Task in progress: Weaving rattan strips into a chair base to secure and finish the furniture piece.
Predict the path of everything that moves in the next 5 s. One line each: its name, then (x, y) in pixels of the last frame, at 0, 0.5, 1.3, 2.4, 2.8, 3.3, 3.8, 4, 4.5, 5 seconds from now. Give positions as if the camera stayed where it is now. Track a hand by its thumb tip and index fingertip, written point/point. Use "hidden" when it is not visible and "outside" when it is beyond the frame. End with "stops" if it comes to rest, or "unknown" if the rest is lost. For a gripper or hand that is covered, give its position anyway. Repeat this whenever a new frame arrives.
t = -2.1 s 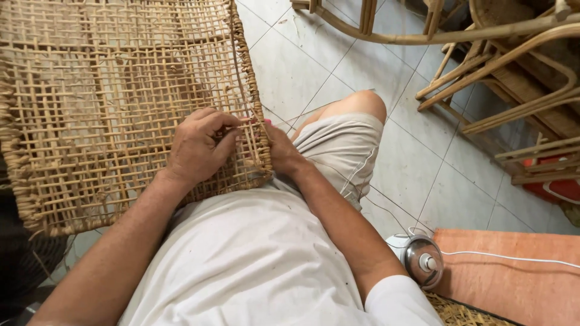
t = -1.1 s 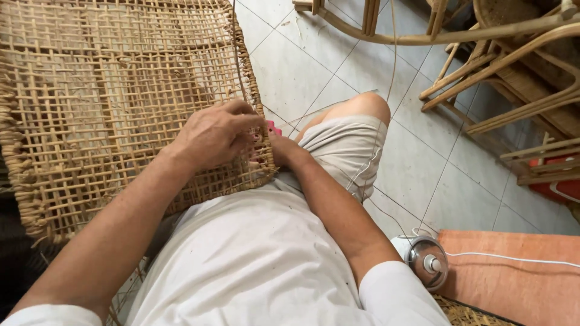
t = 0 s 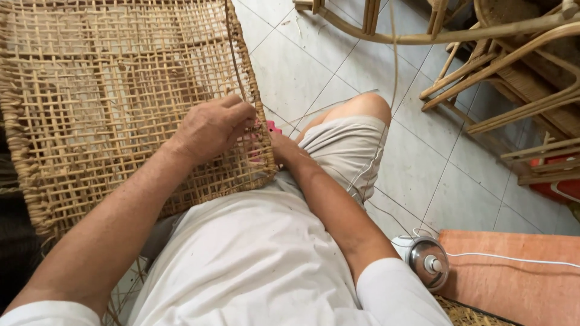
long thin rattan strip: (237, 72) (238, 80) (276, 87) (269, 82) (272, 78) (279, 85) (277, 82) stops
left hand: (249, 122)/(248, 119) (244, 129)/(242, 123) (236, 137)/(236, 133) (236, 143)/(236, 137) (238, 140)/(236, 135) (237, 141)/(237, 136) (239, 141)/(239, 128) (239, 140)/(241, 135) stops
right hand: (253, 139)/(252, 131) (248, 138)/(251, 136) (278, 88)/(268, 91) (254, 121)/(255, 115) (262, 114)/(259, 104) (258, 118)/(257, 110) (256, 124)/(252, 114) (259, 120)/(253, 110) (259, 119)/(254, 112) (256, 114)/(251, 110)

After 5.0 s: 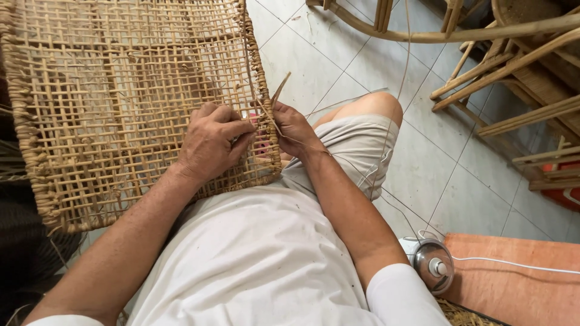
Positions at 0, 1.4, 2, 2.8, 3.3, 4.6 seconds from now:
square woven rattan panel: (143, 101) (141, 105) (143, 101) (141, 104) (143, 102) (164, 99)
long thin rattan strip: (287, 76) (293, 82) (295, 83) (292, 85) (289, 83) (257, 183)
left hand: (249, 135)/(250, 131) (257, 142)/(247, 137) (248, 136)/(244, 138) (253, 134)/(251, 134) (256, 137)/(246, 131) (252, 237)/(245, 244)
right hand: (265, 110)/(260, 106) (274, 107)/(265, 100) (274, 107)/(265, 103) (277, 108)/(269, 103) (270, 109)/(265, 106) (274, 125)/(258, 110)

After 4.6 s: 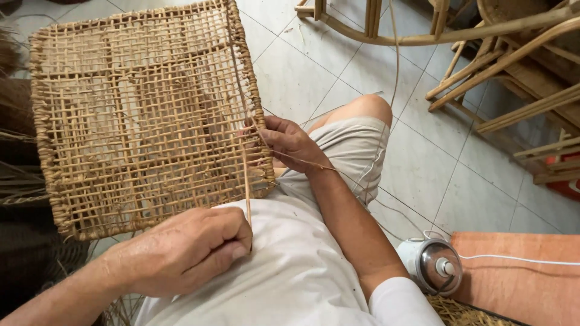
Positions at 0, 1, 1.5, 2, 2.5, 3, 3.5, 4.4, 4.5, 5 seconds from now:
square woven rattan panel: (150, 118) (131, 125) (136, 122) (143, 116) (148, 116) (157, 118) (146, 125) (140, 123) (141, 124) (153, 124)
long thin rattan strip: (247, 195) (262, 210) (285, 174) (301, 211) (355, 46) (261, 126) (360, 234) (291, 107) (294, 110) (309, 97)
left hand: (241, 251)/(236, 259) (233, 198)/(257, 168) (360, 263)/(373, 258) (259, 95)/(280, 52) (276, 54)/(277, 68) (242, 76)/(242, 55) (267, 161)/(275, 63) (263, 103)/(256, 105) (265, 103)/(258, 103) (267, 96)/(262, 95)
right hand: (262, 135)/(247, 121) (258, 133)/(248, 125) (261, 133)/(250, 126) (275, 176)/(270, 145) (290, 169)/(272, 169) (320, 212)/(311, 230) (466, 247)/(421, 252) (277, 185)/(264, 170) (276, 183)/(264, 173) (280, 134)/(269, 137)

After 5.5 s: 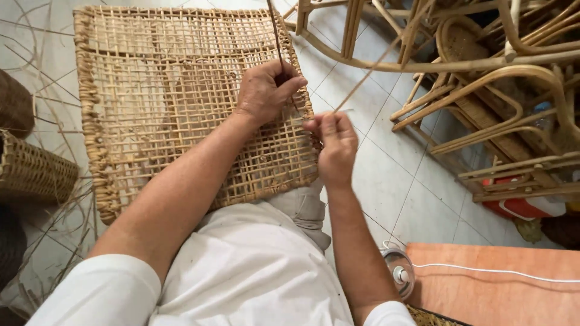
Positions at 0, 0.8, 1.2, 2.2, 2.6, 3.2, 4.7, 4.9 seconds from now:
long thin rattan strip: (349, 95) (332, 167) (304, 130) (320, 167) (327, 180) (314, 171) (300, 82) (315, 92)
left hand: (301, 77)/(296, 79) (302, 80)/(295, 71) (298, 79)/(294, 64) (293, 94)/(292, 72) (286, 92)/(291, 69) (297, 97)/(295, 77) (292, 90)/(293, 66) (294, 94)/(298, 87)
right hand: (324, 117)/(314, 118) outside (310, 191)/(308, 156) (322, 186)/(314, 161) (308, 157)/(301, 144) (365, 257)/(360, 272) (289, 58)/(290, 51) (293, 58)/(295, 51)

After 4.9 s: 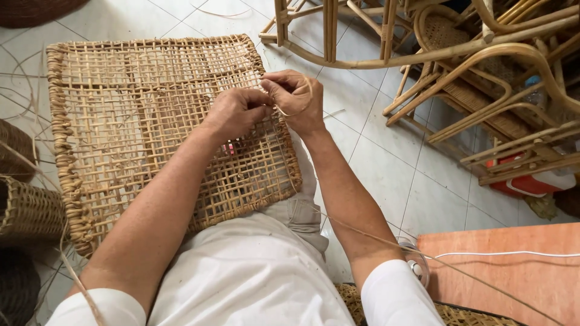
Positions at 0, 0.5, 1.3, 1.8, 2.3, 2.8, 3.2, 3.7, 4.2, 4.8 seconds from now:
square woven rattan panel: (170, 136) (169, 135) (168, 134) (166, 145) (169, 136) (168, 136) (163, 136) (164, 141) (162, 137) (145, 138)
long thin rattan strip: (288, 112) (288, 77) (298, 184) (283, 167) (377, 189) (315, 212) (339, 160) (333, 207) (277, 187) (278, 158)
left hand: (269, 116)/(273, 109) (267, 111)/(271, 108) (263, 95)/(264, 99) (262, 100)/(266, 94) (267, 109)/(271, 104) (267, 114)/(268, 107) (266, 116)/(266, 113) (260, 133)/(262, 128) (260, 159)/(260, 137) (252, 163)/(243, 137)
right hand: (261, 84)/(261, 77) (306, 154)/(292, 137) (400, 292)/(393, 294) (295, 198)/(289, 181) (343, 242)/(332, 255) (284, 189)/(282, 168) (319, 167)/(296, 199) (310, 214)/(301, 247) (280, 205)/(272, 187) (265, 203)/(258, 208)

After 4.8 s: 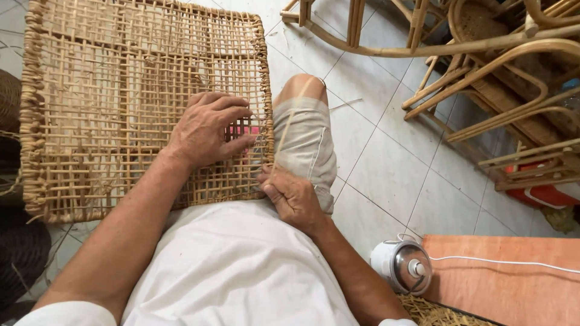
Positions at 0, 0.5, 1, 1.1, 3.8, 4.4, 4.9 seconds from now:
square woven rattan panel: (149, 104) (139, 102) (151, 114) (149, 112) (172, 127) (177, 117) (158, 133)
long thin rattan strip: (283, 138) (379, 146) (357, 130) (358, 128) (338, 156) (343, 171) (345, 213)
left hand: (257, 141)/(250, 114) (244, 140)/(244, 113) (94, 143)/(9, 109) (90, 142)/(13, 115) unknown
right hand: (266, 183)/(258, 188) (280, 178)/(265, 168) (283, 171)/(266, 173) (284, 170)/(267, 173) (283, 208)/(275, 205) (279, 207)/(274, 196) (286, 206)/(278, 195)

